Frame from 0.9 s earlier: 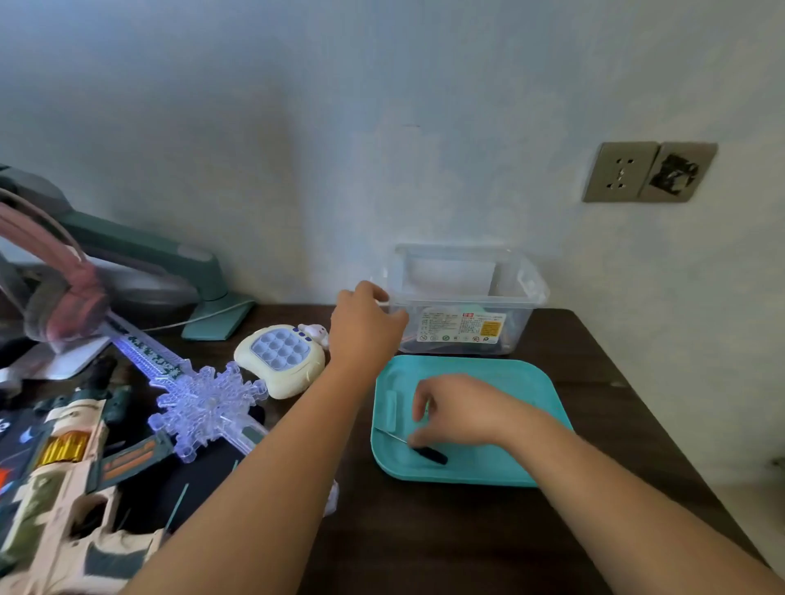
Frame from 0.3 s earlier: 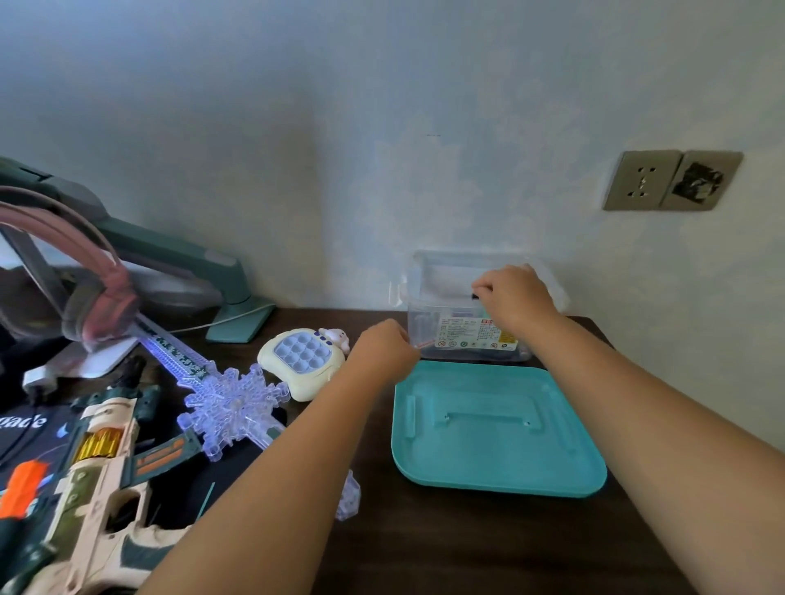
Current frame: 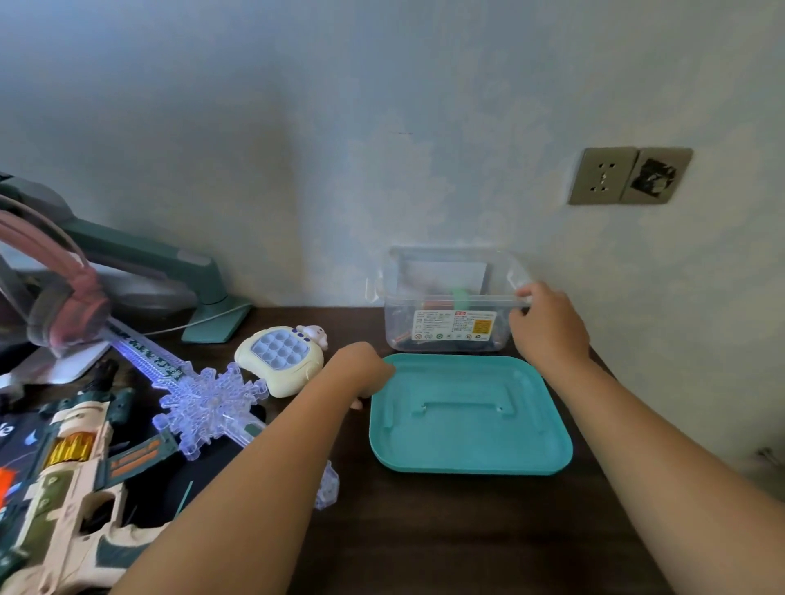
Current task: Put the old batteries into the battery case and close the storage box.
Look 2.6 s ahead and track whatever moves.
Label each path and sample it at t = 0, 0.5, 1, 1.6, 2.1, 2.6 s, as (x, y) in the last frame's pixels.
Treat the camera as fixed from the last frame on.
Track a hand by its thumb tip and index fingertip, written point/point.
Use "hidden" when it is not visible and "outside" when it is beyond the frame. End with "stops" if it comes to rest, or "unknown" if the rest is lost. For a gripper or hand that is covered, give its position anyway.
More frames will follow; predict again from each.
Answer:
teal lid with white handle: (466, 412) (470, 408) (473, 308) (460, 267) (460, 287) (460, 284)
clear plastic storage box: (450, 304) (450, 304) (452, 309) (455, 315) (460, 335) (459, 333)
left hand: (384, 372)/(376, 376) (376, 375)/(378, 369) (376, 332)/(384, 335) (382, 263)/(373, 283) (392, 288)/(391, 299) (381, 287)/(387, 302)
right hand: (528, 303)/(534, 294) (539, 394)/(541, 388) (557, 312)/(549, 313) (535, 263)/(532, 264) (535, 281)/(546, 286) (532, 276)/(529, 284)

